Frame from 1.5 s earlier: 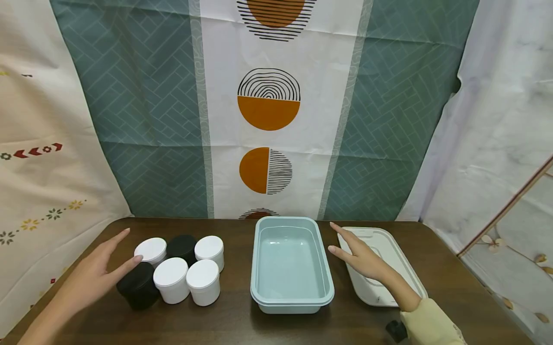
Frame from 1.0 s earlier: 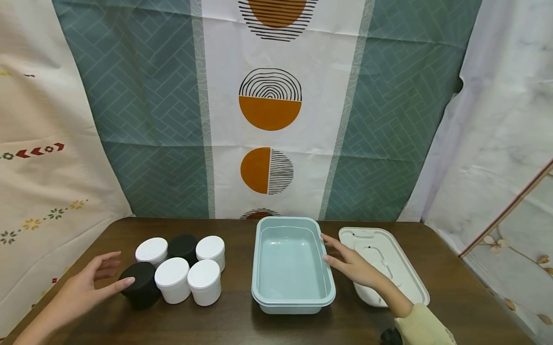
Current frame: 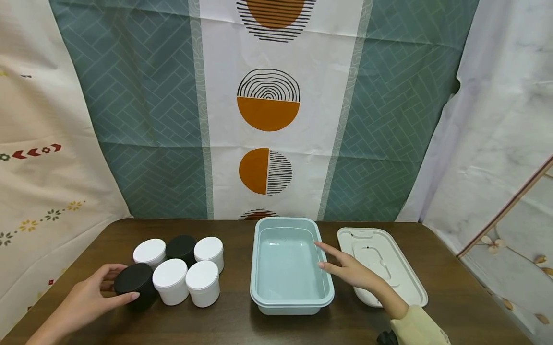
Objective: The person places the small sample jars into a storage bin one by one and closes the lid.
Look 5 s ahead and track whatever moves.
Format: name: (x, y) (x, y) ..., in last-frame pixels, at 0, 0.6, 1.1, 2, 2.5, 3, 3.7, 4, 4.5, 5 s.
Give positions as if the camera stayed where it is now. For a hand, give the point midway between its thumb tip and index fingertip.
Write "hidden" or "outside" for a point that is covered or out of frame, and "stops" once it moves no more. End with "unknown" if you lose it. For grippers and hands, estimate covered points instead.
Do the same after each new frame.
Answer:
black jar: (137, 286) (126, 281) (136, 264) (236, 248) (278, 258) (294, 271) (305, 281) stops
left hand: (127, 281) (116, 274) (130, 259) (229, 243) (273, 255) (290, 268) (303, 280) (302, 282) (299, 279) (263, 260)

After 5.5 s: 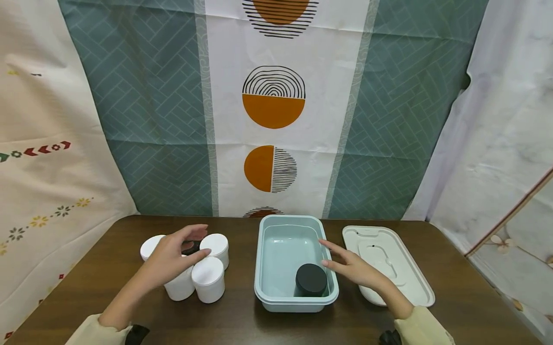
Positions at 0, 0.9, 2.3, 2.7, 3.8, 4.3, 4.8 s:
white jar: (153, 250) (153, 250) (151, 236) (169, 223) (260, 243) (279, 262) (282, 273)
left hand: (206, 239) (149, 243) (145, 229) (163, 218) (258, 238) (278, 257) (282, 268)

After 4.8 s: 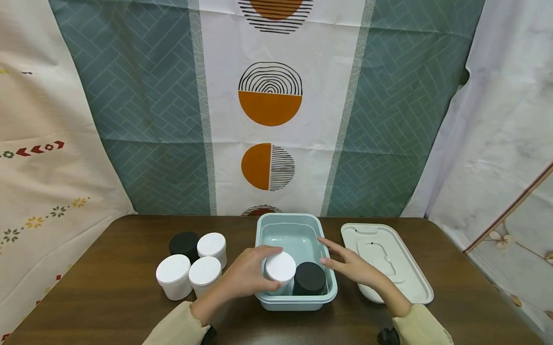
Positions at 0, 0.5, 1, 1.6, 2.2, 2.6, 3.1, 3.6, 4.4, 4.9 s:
white jar: (175, 277) (175, 277) (175, 277) (175, 277) (175, 277) (174, 277) (173, 274) (172, 254) (241, 231) (280, 236)
left hand: (280, 267) (277, 273) (270, 267) (205, 255) (172, 265) (171, 272) (171, 267) (169, 248) (237, 228) (278, 230)

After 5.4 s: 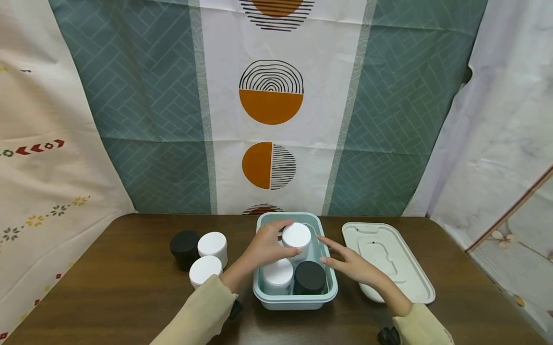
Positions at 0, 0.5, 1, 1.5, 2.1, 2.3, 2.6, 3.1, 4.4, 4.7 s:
white jar: (296, 241) (301, 248) (305, 252) stops
black jar: (185, 249) (185, 249) (185, 249) (185, 249) (185, 249) (185, 249) (185, 249) (185, 249) (172, 231) (178, 225)
left hand: (295, 236) (299, 244) (300, 250) (290, 247) (250, 237) (228, 234) (204, 232) (182, 239) (169, 221) (176, 216)

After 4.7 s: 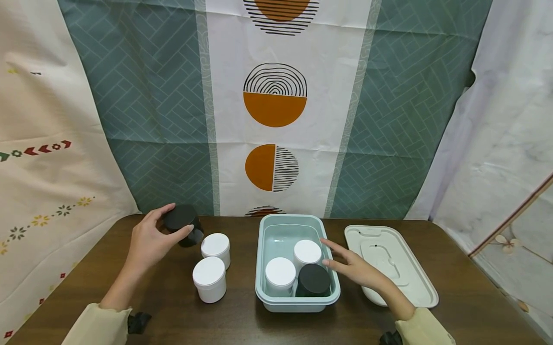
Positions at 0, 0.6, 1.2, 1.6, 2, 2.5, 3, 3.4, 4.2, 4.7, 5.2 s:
black jar: (184, 225) (230, 222) (273, 227) (279, 236) (278, 243) (279, 248) stops
left hand: (180, 217) (225, 214) (271, 222) (278, 229) (278, 238) (278, 244) (278, 250) (272, 248) (216, 251) (206, 267) (207, 272)

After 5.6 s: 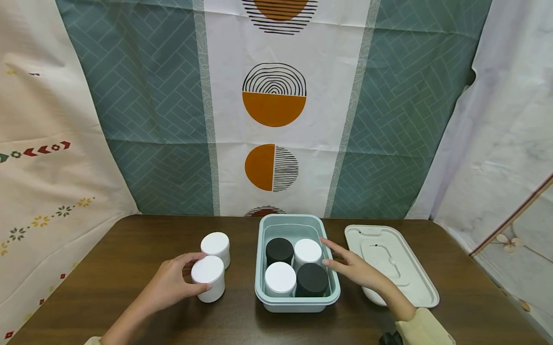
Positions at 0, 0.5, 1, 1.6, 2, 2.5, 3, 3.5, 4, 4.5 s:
white jar: (208, 278) (211, 265) (236, 234) (276, 217) (290, 220) (302, 224) (301, 229) (306, 232) stops
left hand: (206, 272) (208, 256) (231, 228) (273, 210) (287, 213) (300, 219) (299, 228) (299, 229) (289, 226) (253, 225)

